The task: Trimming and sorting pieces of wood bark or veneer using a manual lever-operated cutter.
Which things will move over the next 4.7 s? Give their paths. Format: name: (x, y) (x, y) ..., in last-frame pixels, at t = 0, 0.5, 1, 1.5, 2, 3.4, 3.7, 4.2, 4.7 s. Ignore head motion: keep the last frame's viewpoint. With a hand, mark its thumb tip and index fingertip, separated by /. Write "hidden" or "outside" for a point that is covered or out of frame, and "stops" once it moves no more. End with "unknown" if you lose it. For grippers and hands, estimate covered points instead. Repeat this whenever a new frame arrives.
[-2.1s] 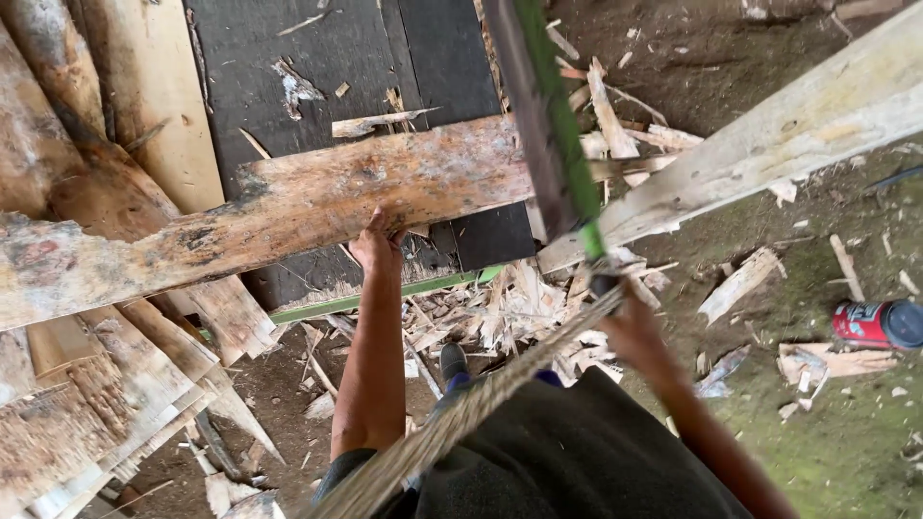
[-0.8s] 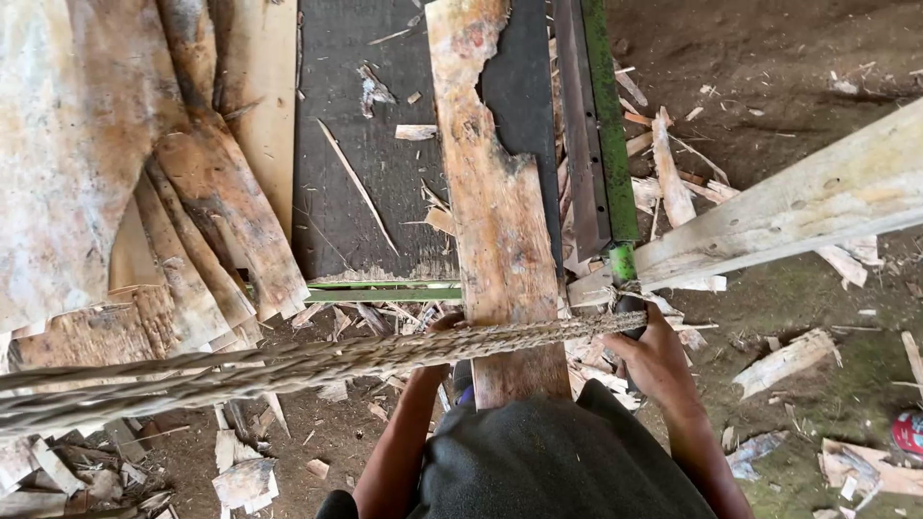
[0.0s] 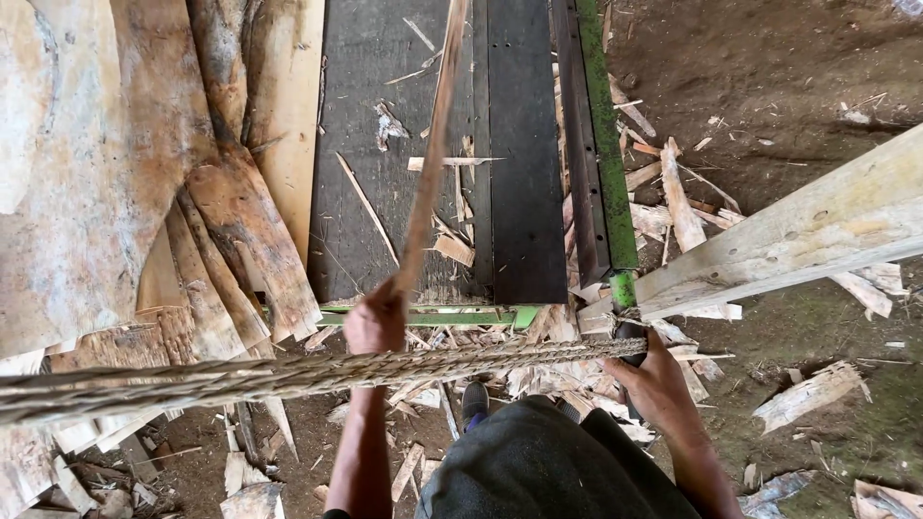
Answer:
narrow notched veneer strip: (437, 137) (435, 192) (372, 177) (239, 189) (276, 188) (318, 183) (347, 127) (493, 152) (511, 136)
green cutter lever with blade: (594, 130) (606, 159) (600, 152) (587, 146) (601, 163) (608, 160) (607, 140) (609, 135) (611, 133)
left hand: (390, 289)/(396, 288) (377, 287)/(395, 290) (350, 208)/(340, 200) (234, 227)/(211, 219) (276, 226)/(254, 216) (334, 206)/(320, 199) (348, 167)/(338, 156) (476, 306)/(458, 284) (487, 308)/(481, 278)
right hand: (603, 366)/(614, 329) (611, 358)/(627, 341) (610, 360)/(629, 338) (605, 375)/(624, 328) (614, 379)/(634, 339) (615, 366)/(630, 340) (640, 363)/(636, 328) (622, 356)/(624, 322) (622, 363)/(639, 331)

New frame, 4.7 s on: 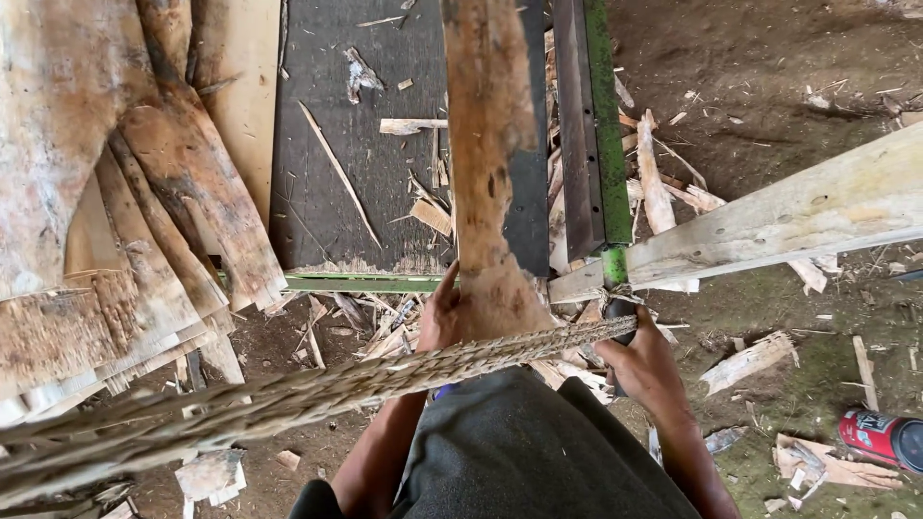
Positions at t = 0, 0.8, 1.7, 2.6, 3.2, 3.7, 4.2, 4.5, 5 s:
narrow notched veneer strip: (487, 108) (509, 75) (502, 78) (490, 88) (500, 96) (500, 83) (504, 90) (504, 111) (440, 175)
green cutter lever with blade: (594, 108) (589, 97) (570, 112) (586, 115) (584, 119) (589, 110) (575, 119) (581, 134) (588, 144)
left hand: (463, 294)/(456, 261) (480, 199)/(471, 172) (479, 193)/(474, 159) (460, 188)/(466, 176) (483, 210)/(477, 190) (480, 192)/(475, 174) (482, 209)/(478, 190) (465, 249)/(471, 230) (401, 352)/(399, 330)
right hand: (602, 348)/(618, 315) (606, 334)/(619, 305) (561, 331)/(574, 317) (593, 321)/(608, 308) (610, 340)/(617, 310) (598, 326)/(611, 312) (575, 340)/(582, 326) (580, 342)/(599, 326) (606, 347)/(615, 331)

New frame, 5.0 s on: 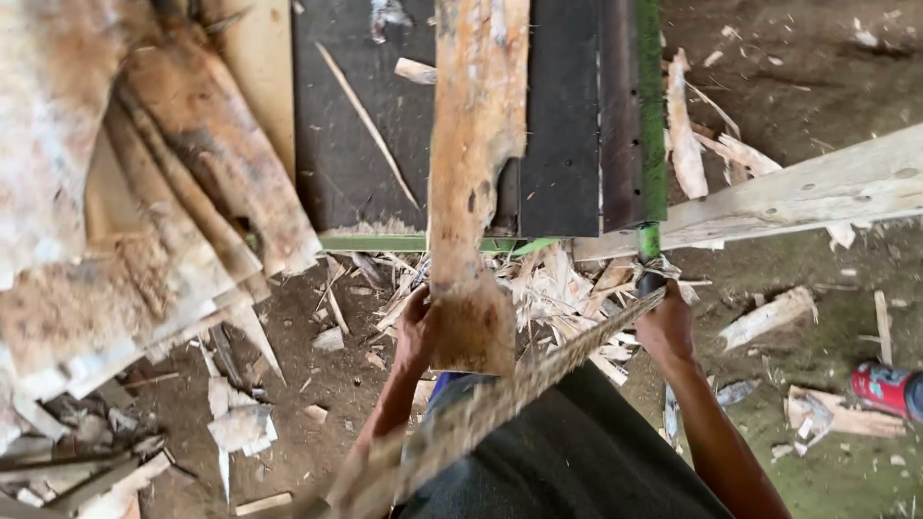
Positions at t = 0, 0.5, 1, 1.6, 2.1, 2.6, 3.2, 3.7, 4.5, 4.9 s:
narrow notched veneer strip: (476, 123) (444, 147) (444, 56) (497, 57) (524, 21) outside outside (564, 18) (495, 122) (427, 171)
green cutter lever with blade: (635, 87) (626, 59) (600, 55) (601, 67) (615, 46) (614, 41) (631, 43) (607, 72) (604, 76) (597, 21)
left hand: (436, 303)/(433, 283) (427, 324)/(424, 288) (508, 244)/(480, 200) (533, 274)/(521, 272) (509, 223)/(512, 218) (531, 187)/(528, 182) (536, 167)/(535, 169) (537, 178)/(538, 179) (455, 350)/(476, 337) (429, 374)/(438, 368)
right hand: (643, 301)/(653, 285) (643, 288)/(655, 278) (622, 309)/(637, 286) (611, 317)/(627, 284) (622, 313)/(633, 295) (627, 309)/(649, 284) (638, 303)/(651, 275) (596, 298)/(611, 279) (624, 319)/(636, 287) (657, 295)/(645, 263)

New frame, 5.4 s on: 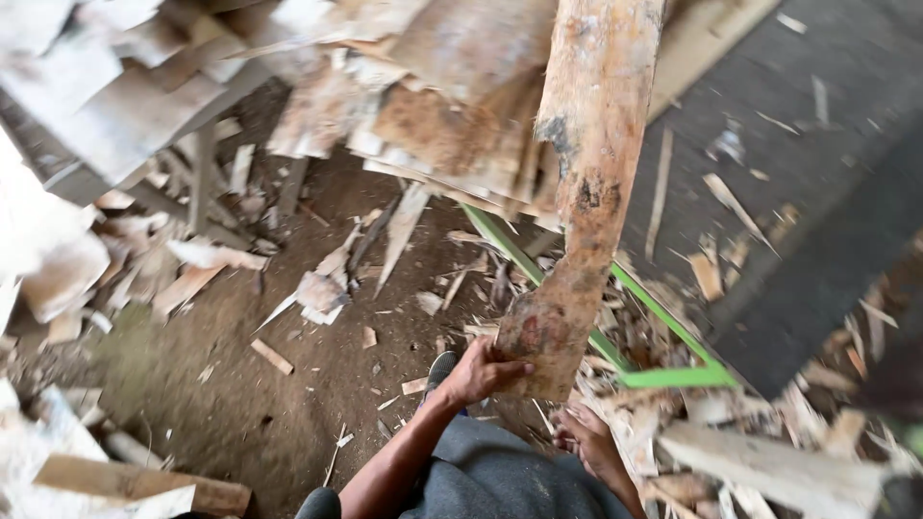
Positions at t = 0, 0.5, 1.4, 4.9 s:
narrow notched veneer strip: (594, 166) (218, 42) hidden hidden
left hand: (529, 368)/(521, 376) (275, 167)/(282, 162) (442, 208)/(448, 208) (428, 353)/(410, 355)
right hand: (565, 413)/(563, 401) (509, 384)/(506, 378) (506, 313)/(508, 307) unknown

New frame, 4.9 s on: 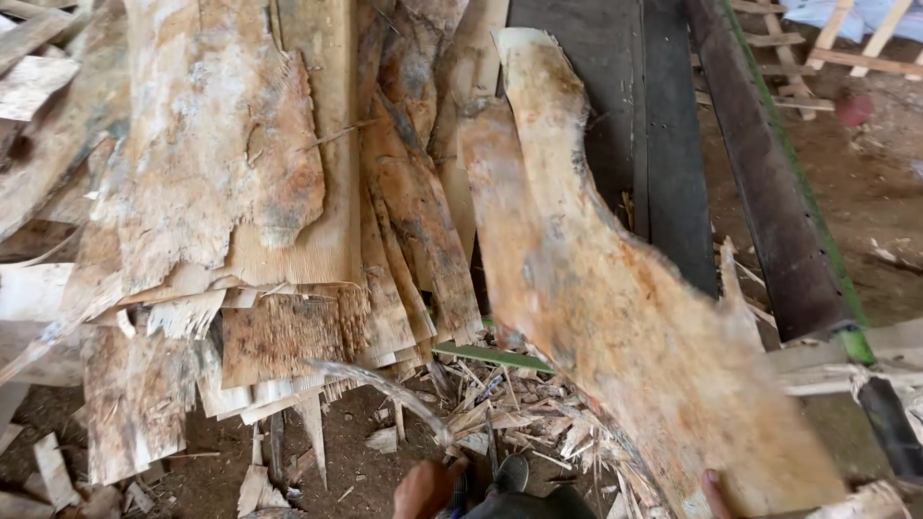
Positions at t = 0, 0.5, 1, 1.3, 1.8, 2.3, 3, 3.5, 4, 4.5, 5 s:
green cutter lever with blade: (772, 173) (772, 173) (772, 173) (772, 173) (772, 173) (772, 173) (821, 196) (819, 183) (805, 181) (814, 185) (789, 187)
wide split veneer sheet: hidden (600, 303) (645, 285) (628, 274) (597, 287) (620, 288) (641, 258) (645, 245) (650, 221) (646, 218) (649, 211)
left hand: (458, 462)/(443, 478) (538, 356)/(554, 356) (626, 357)/(609, 332) (578, 342)/(580, 342) (593, 405)/(581, 402) (609, 409)/(600, 403) (631, 382)/(624, 365) (631, 372)/(620, 356) (641, 327)/(626, 316) (632, 323)/(626, 319) (632, 325)/(630, 319)

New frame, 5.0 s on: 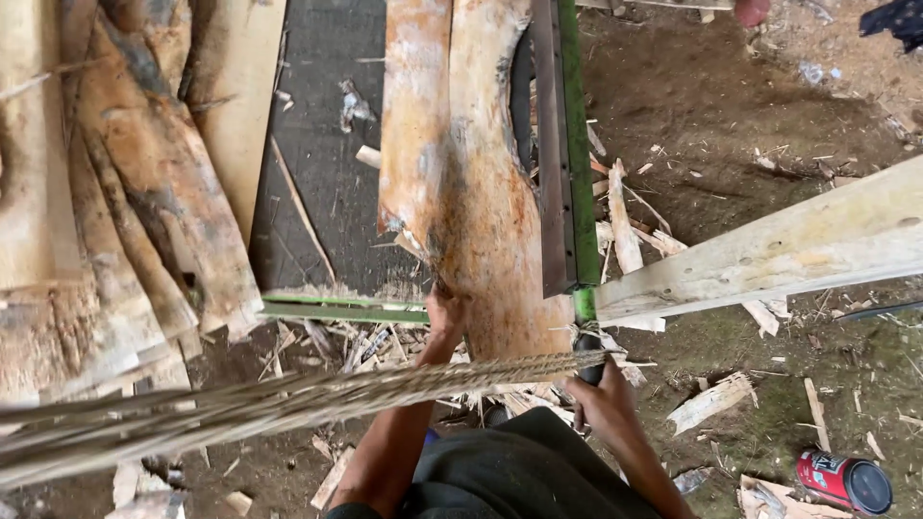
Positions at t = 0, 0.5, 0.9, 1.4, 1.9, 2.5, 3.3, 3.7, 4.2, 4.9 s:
green cutter lever with blade: (565, 137) (578, 136) (588, 146) (599, 150) (583, 150) (579, 159) (565, 204) stops
wide split veneer sheet: (469, 166) (479, 122) (480, 113) (481, 124) (487, 112) (453, 181) (442, 198) (444, 224) (362, 207) (332, 251)
left hand: (463, 293)/(461, 287) (469, 230)/(462, 219) (472, 212)/(458, 195) (472, 216)/(465, 201) (476, 212)/(470, 202) (444, 319)/(433, 321) (415, 314)/(411, 317) (449, 328)/(472, 328) (336, 429)/(368, 417) (238, 444)/(290, 411)
right hand: (565, 377)/(585, 357) (575, 377)/(596, 351) (582, 377)/(596, 352) (601, 382)/(620, 346) (562, 382)/(580, 356) (571, 394)/(579, 378) (488, 408)/(516, 368) (450, 457)/(457, 435) (393, 506)/(383, 452) (440, 448)/(440, 443)

